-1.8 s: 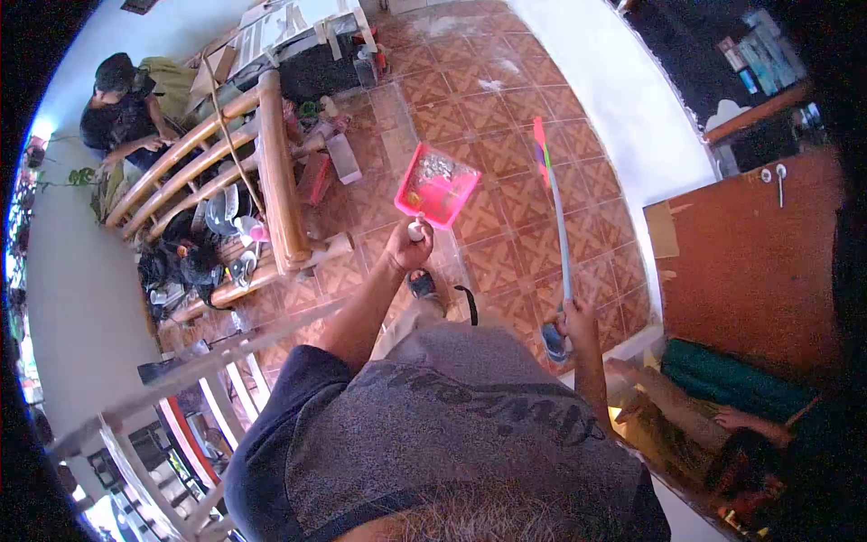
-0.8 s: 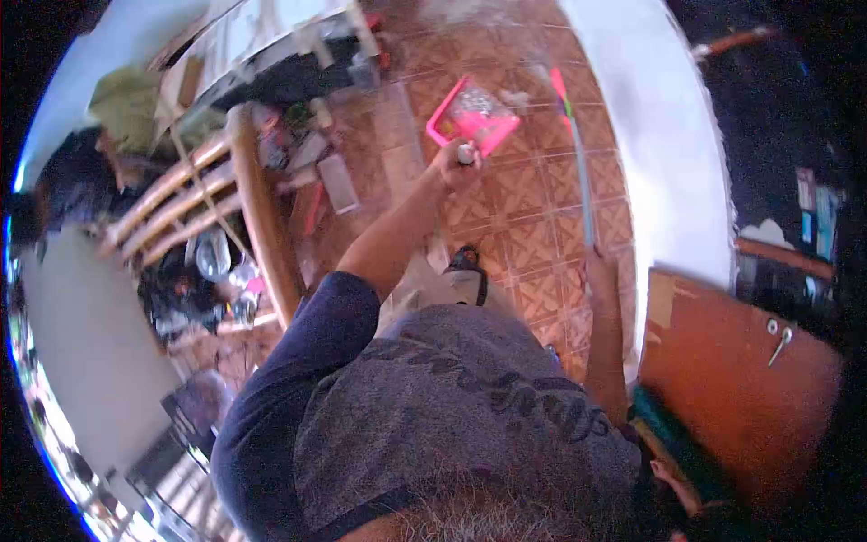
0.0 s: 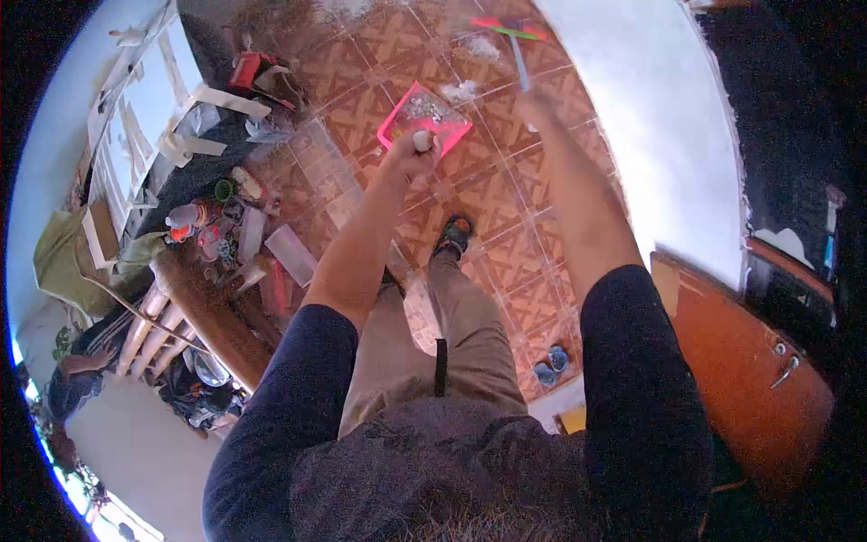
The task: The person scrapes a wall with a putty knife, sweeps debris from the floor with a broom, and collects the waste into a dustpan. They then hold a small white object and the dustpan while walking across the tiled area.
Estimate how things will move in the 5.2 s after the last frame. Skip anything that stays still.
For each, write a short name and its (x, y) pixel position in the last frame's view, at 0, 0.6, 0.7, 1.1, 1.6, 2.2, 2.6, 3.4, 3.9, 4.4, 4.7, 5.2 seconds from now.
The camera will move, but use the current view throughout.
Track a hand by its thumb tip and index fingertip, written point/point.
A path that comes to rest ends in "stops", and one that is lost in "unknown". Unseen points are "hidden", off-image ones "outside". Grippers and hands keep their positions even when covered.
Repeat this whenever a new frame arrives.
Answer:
pink dustpan: (424, 119) (449, 112) (445, 110) (429, 131) (388, 145) (354, 171) (339, 185) (299, 73) outside outside outside outside
broom with multicolored bristles: (519, 61) (505, 154) (519, 135) (467, 160) (486, 100) (447, 176) (368, 223) outside outside outside outside outside
left hand: (426, 125)/(427, 128) (420, 98)/(422, 98) (413, 106)/(415, 105) (388, 121)/(391, 120) (342, 153)/(340, 154) (316, 171)/(316, 177) (309, 181)/(309, 188) (273, 80)/(272, 80) outside outside outside outside
right hand: (518, 104)/(521, 106) (548, 251)/(547, 242) (557, 237)/(558, 229) (483, 233)/(487, 232) (503, 182)/(507, 183) (479, 261)/(483, 267) (429, 295)/(430, 301) (484, 32)/(490, 25) outside outside outside outside

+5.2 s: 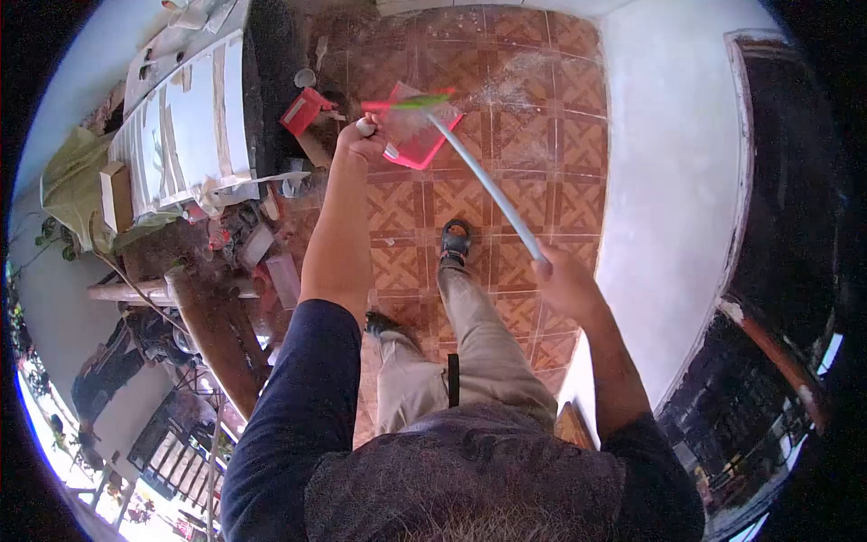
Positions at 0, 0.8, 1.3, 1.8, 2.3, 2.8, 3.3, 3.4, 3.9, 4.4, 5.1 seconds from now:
pink dustpan: (417, 129) (423, 134) (425, 137) (420, 138) (421, 137) (419, 141) (423, 143) (423, 144) (412, 161) (401, 155) (397, 141)
broom with multicolored bristles: (484, 176) (491, 184) (493, 140) (545, 188) (491, 199) (587, 206) (502, 204) (514, 214) (580, 253) (513, 147) (473, 149)
left hand: (369, 118)/(367, 116) (370, 125)/(369, 126) (368, 133)/(366, 134) (360, 134)/(360, 134) (367, 134)/(369, 134) (370, 142)/(371, 141) (370, 144)/(373, 145) (366, 147)/(368, 149) (352, 164)/(353, 165) (344, 166)/(342, 170) (346, 156)/(346, 153)
right hand: (538, 260)/(540, 241) (518, 250)/(514, 255) (510, 214)/(513, 207) (575, 282)/(574, 270) (517, 269)/(514, 271) (572, 274)/(570, 268) (530, 290)/(520, 283) (543, 309)/(541, 290) (580, 305)/(580, 305) (554, 242)/(557, 222) (528, 201)/(524, 187)

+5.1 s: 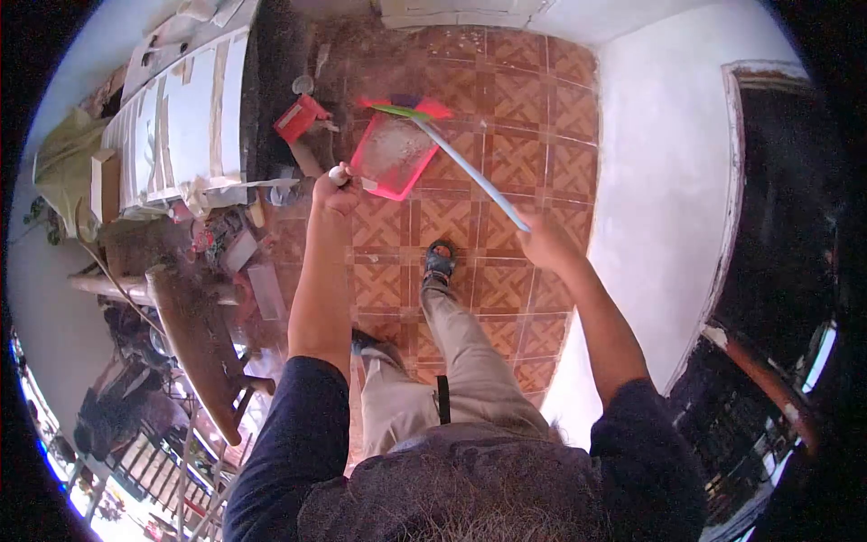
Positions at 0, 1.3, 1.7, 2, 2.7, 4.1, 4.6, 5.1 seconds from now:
pink dustpan: (393, 156) (359, 198) (354, 202) (347, 225) (322, 296) (261, 369) (267, 366) (272, 385)
broom with multicolored bristles: (470, 169) (422, 237) (436, 147) (386, 216) (361, 300) (283, 399) (368, 389) (316, 438)
left hand: (340, 167)/(341, 164) (315, 209)/(317, 208) (324, 245)/(324, 245) (319, 260)/(319, 259) (310, 316)/(310, 318) (255, 378)/(257, 380) (252, 388)/(259, 390) (264, 405)/(271, 405)
right hand: (522, 224)/(519, 210) (487, 293)/(486, 275) (484, 209)/(486, 204) (442, 255)/(446, 249) (428, 335)/(429, 325) (319, 425)/(321, 413) (394, 437)/(400, 428) (371, 483)/(368, 466)

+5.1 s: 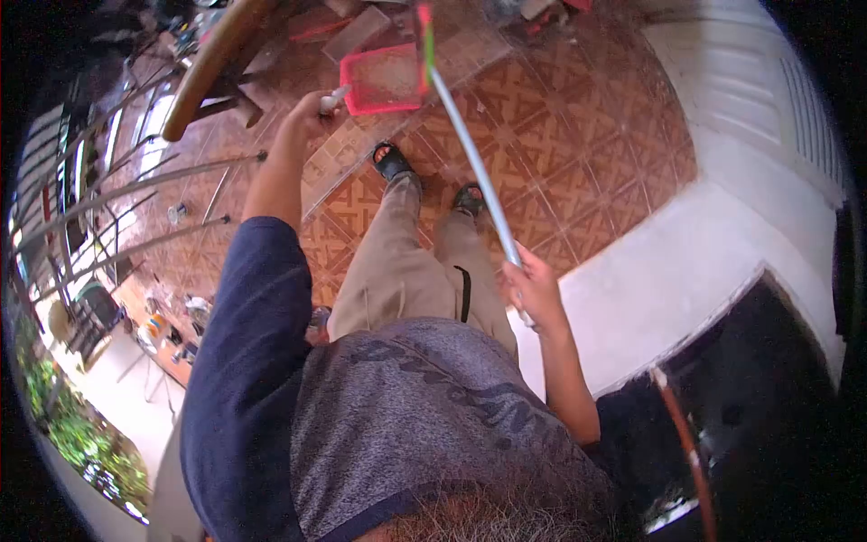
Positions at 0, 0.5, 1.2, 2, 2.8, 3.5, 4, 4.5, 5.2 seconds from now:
pink dustpan: (381, 80) (336, 159) (224, 349) (181, 389) (157, 376) (143, 361) (129, 362) (114, 359) (101, 367)
broom with multicolored bristles: (474, 160) (550, 225) (339, 298) (165, 362) (124, 379) (141, 388) (253, 312) stops
left hand: (333, 90)/(341, 97) (306, 222)/(317, 219) (266, 381)/(270, 378) (215, 400)/(215, 400) (174, 380)/(172, 380) (149, 362)/(147, 361) (139, 365)/(138, 364) (122, 364)/(120, 361) (105, 367)/(104, 366)
right hand: (507, 266)/(507, 243) (574, 288)/(571, 286) (415, 347)/(419, 342) (169, 360)/(171, 353) (123, 375)/(123, 369) (150, 398)/(152, 395) (122, 362)/(123, 362) (105, 342)/(106, 339) (109, 352)/(106, 352)

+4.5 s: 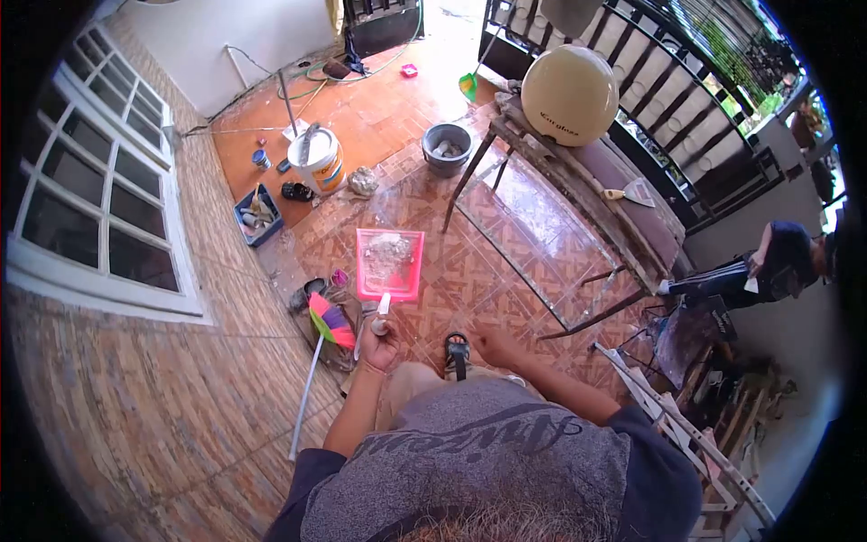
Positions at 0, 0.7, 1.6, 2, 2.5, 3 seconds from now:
pink dustpan: (389, 266) (366, 136) (403, 82) (416, 57) (427, 29) (438, 19)
left hand: (376, 314)/(385, 311) (365, 171)/(370, 170) (393, 73)/(408, 80) (343, 134)/(341, 141) (337, 111)/(337, 116) (342, 74)/(340, 80)
right hand: (475, 339)/(473, 331) (392, 206)/(391, 178) (408, 90)/(409, 92) (424, 63)/(427, 64) (440, 35)/(442, 36) (445, 22)/(447, 23)

